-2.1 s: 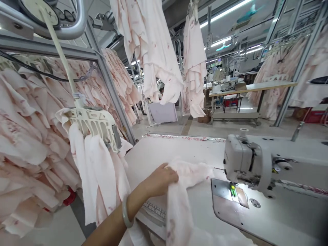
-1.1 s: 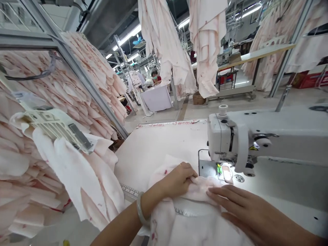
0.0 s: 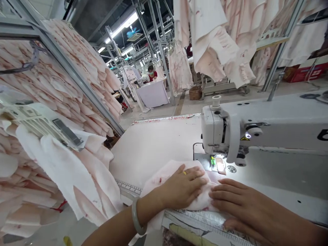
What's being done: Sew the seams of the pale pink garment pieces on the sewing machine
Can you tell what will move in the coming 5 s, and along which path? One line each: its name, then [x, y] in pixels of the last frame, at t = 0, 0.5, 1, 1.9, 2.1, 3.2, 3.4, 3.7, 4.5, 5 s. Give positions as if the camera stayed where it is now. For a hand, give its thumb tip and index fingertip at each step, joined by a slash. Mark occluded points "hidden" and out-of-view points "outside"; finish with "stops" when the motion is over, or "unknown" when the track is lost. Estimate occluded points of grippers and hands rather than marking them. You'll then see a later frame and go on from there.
pale pink ruffled bodice piece: [177, 186] [177, 173] [180, 168] [182, 167] [182, 166] [180, 164] [179, 165] [178, 165] [177, 162] [177, 162]
left hand: [202, 191]/[208, 181] [206, 178]/[208, 173] [206, 173]/[211, 173] [204, 171]/[210, 169] [204, 170]/[210, 169] [203, 168]/[213, 171] [203, 171]/[214, 171] [205, 174]/[213, 176] [202, 166]/[212, 167] [200, 165]/[212, 166]
right hand: [222, 226]/[210, 208] [219, 202]/[209, 182] [224, 188]/[213, 180] [224, 181]/[222, 179] [224, 181]/[219, 177] [231, 176]/[222, 174] [229, 182]/[213, 174] [227, 184]/[211, 171] [224, 183]/[218, 175] [224, 181]/[216, 173]

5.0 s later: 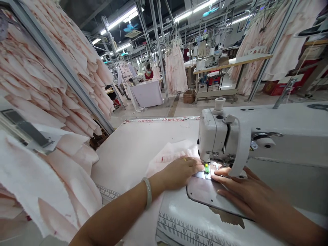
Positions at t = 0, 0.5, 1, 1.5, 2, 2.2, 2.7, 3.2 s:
pale pink ruffled bodice piece: [169, 167] [174, 195] [176, 205] [174, 199] [175, 198] [175, 194] [177, 189] [174, 184]
left hand: [192, 171]/[205, 172] [175, 140]/[178, 136] [208, 194]/[197, 188] [207, 178]/[201, 173] [200, 197]/[211, 192] [200, 192]/[208, 187] [199, 186]/[207, 182] [199, 182]/[206, 178]
right hand: [218, 190]/[209, 180] [222, 188]/[211, 178] [237, 198]/[218, 186] [217, 213]/[208, 211] [219, 205]/[212, 198] [215, 199]/[204, 182] [216, 197]/[203, 176] [221, 192]/[208, 184]

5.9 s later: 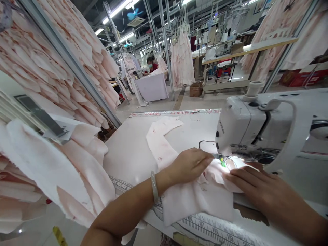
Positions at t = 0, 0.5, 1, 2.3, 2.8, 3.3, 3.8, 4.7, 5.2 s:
pale pink ruffled bodice piece: [190, 181] [190, 180] [191, 178] [188, 170] [186, 171] [186, 170] [189, 170] [188, 170] [192, 172]
left hand: [211, 160]/[214, 161] [209, 180]/[215, 183] [216, 184]/[226, 181] [217, 169]/[219, 173] [220, 178]/[221, 178] [219, 183]/[222, 179] [224, 180]/[225, 176] [221, 177]/[219, 163] [196, 151]/[205, 146]

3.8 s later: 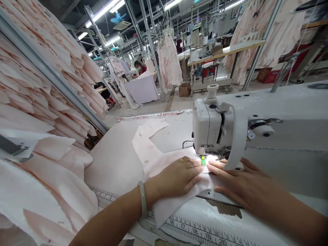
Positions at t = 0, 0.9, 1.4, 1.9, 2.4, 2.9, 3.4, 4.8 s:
pale pink ruffled bodice piece: [172, 172] [172, 171] [176, 173] [170, 184] [181, 194] [183, 195] [186, 202] [181, 195]
left hand: [202, 179]/[204, 173] [201, 175]/[200, 161] [178, 152]/[186, 146] [142, 195]/[141, 191] [187, 228]/[179, 203] [159, 167]/[152, 164] [173, 209]/[171, 222] [204, 212]/[195, 190]
right hand: [216, 185]/[206, 171] [217, 183]/[211, 177] [217, 181]/[210, 172] [211, 197]/[200, 181] [215, 197]/[199, 184] [217, 194]/[201, 182] [217, 197]/[201, 183] [212, 205]/[197, 184]

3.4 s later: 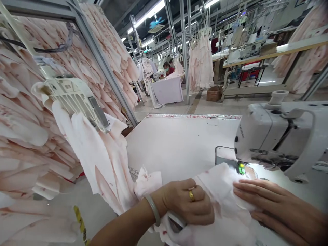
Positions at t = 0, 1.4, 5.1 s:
pale pink ruffled bodice piece: [218, 205] [214, 196] hidden
large pale pink gathered skirt piece: [100, 161] [100, 161] [165, 186]
left hand: [206, 205]/[202, 216] [241, 219]/[229, 196] [219, 183]/[232, 196]
right hand: [255, 212]/[236, 192] [252, 215]/[234, 190] [213, 211]/[215, 212]

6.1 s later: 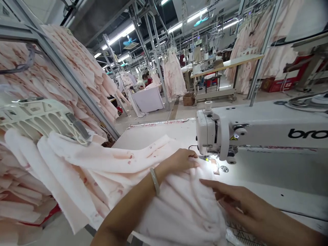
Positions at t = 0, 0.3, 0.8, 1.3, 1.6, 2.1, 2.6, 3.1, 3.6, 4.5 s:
large pale pink gathered skirt piece: [156, 188] [158, 185] [151, 182] [151, 183] [152, 184] [153, 183] [154, 183] [151, 180] stops
left hand: [198, 165]/[195, 162] [200, 161]/[197, 163] [204, 173]/[201, 174] [205, 173]/[201, 172] [205, 172]/[202, 170] [201, 165]/[201, 167] [201, 162]/[200, 165] [212, 207]/[216, 191] [206, 196]/[215, 197] [212, 206]/[212, 180]
right hand: [217, 193]/[203, 176] [218, 180]/[202, 175] [218, 190]/[210, 192] [222, 183]/[209, 180] [223, 180]/[210, 180] [220, 177]/[209, 174] [218, 175]/[209, 173] [223, 202]/[229, 209] [223, 229]/[224, 242] [227, 222]/[219, 225]

